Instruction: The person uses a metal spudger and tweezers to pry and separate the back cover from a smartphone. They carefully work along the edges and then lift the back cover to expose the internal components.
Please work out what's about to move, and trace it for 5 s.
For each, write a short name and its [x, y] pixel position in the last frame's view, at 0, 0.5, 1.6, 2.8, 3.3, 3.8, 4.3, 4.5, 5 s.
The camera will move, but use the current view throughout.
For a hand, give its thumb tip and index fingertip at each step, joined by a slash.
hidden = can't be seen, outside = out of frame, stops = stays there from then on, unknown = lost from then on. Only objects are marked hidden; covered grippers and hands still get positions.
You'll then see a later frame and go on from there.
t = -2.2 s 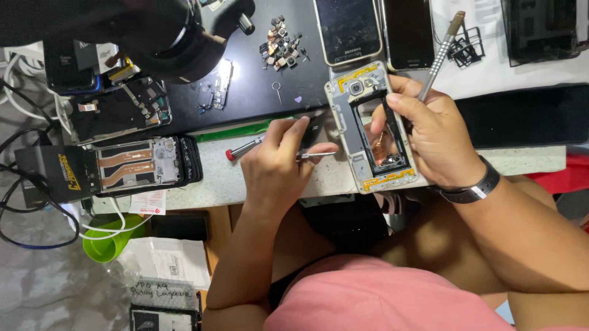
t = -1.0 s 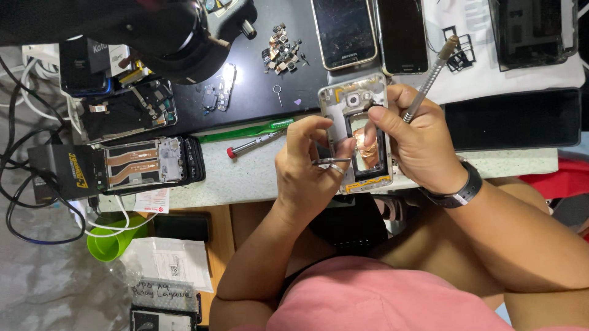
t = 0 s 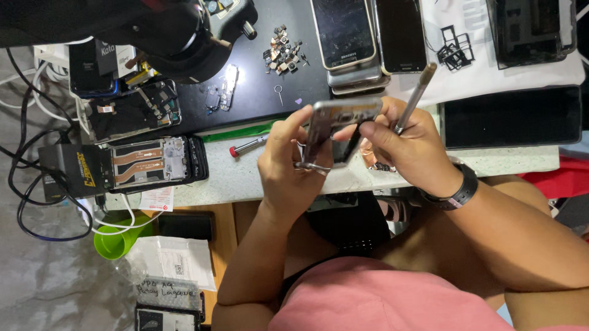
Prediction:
silver smartphone housing frame: [341, 129] [339, 135] [339, 140] [338, 108] [341, 113] [340, 125] [354, 129] [358, 129] [358, 105]
metal spudger with ribbed handle: [415, 99] [418, 117] [416, 119] [402, 77] [396, 80] [389, 85] [395, 78] [395, 77] [414, 64]
metal tweezers: [310, 166] [307, 167] [311, 168] [280, 118] [276, 112] [292, 112] [312, 111] [313, 109] [356, 185]
left hand: [329, 140]/[303, 107] [324, 142]/[307, 130] [318, 147]/[310, 137] [319, 110]/[307, 87] [314, 106]/[289, 76] [325, 104]/[304, 78] [319, 108]/[306, 87] [317, 109]/[306, 91] [382, 170]/[358, 134]
right hand: [368, 124]/[371, 132] [360, 140]/[350, 126] [361, 139]/[348, 128] [374, 101]/[350, 108] [373, 103]/[349, 111] [369, 110]/[345, 122] [377, 99]/[346, 116] [379, 90]/[343, 115] [395, 87]/[362, 101]

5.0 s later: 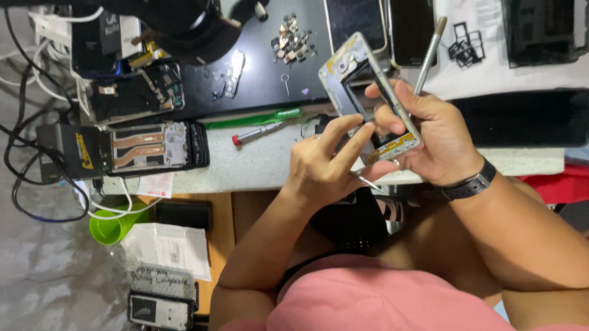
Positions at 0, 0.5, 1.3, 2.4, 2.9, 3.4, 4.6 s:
silver smartphone housing frame: [369, 98] [365, 107] [363, 108] [353, 108] [348, 123] [363, 137] [364, 139]
metal spudger with ribbed handle: [429, 59] [432, 62] [424, 72] [421, 77] [420, 71] [437, 56] [434, 53]
metal tweezers: [363, 179] [377, 194] [381, 173] [375, 201] [355, 208] [359, 219] [359, 218]
left hand: [390, 165]/[368, 127] [388, 165]/[372, 153] [401, 164]/[368, 141] [380, 171]/[360, 166] [368, 181]/[348, 177] [361, 193]/[351, 195] [358, 194]/[352, 195]
right hand: [407, 81]/[373, 94] [400, 87]/[368, 101] [396, 89]/[363, 103] [395, 94]/[361, 106] [390, 106]/[367, 102] [389, 96]/[378, 87] [388, 99]/[382, 90]

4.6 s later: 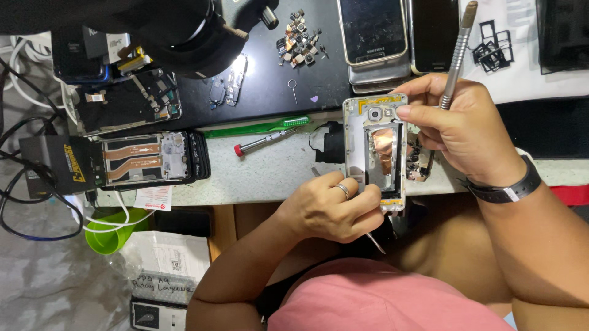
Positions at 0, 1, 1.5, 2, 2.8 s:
silver smartphone housing frame: [375, 153] [369, 116] [360, 113] [351, 128] [367, 136]
metal spudger with ribbed handle: [456, 63] [472, 53] [463, 59] [436, 72] [446, 72]
metal tweezers: [370, 236] [322, 191] [311, 190] [307, 195] [321, 208]
left hand: [368, 210]/[362, 211] [337, 172]/[322, 144] [317, 163]/[309, 140] [285, 172]/[303, 153] [338, 183]/[333, 158]
right hand: [403, 111]/[396, 100] [416, 88]/[419, 74] [403, 97]/[412, 79] [394, 105]/[390, 93] [391, 131]/[396, 68]

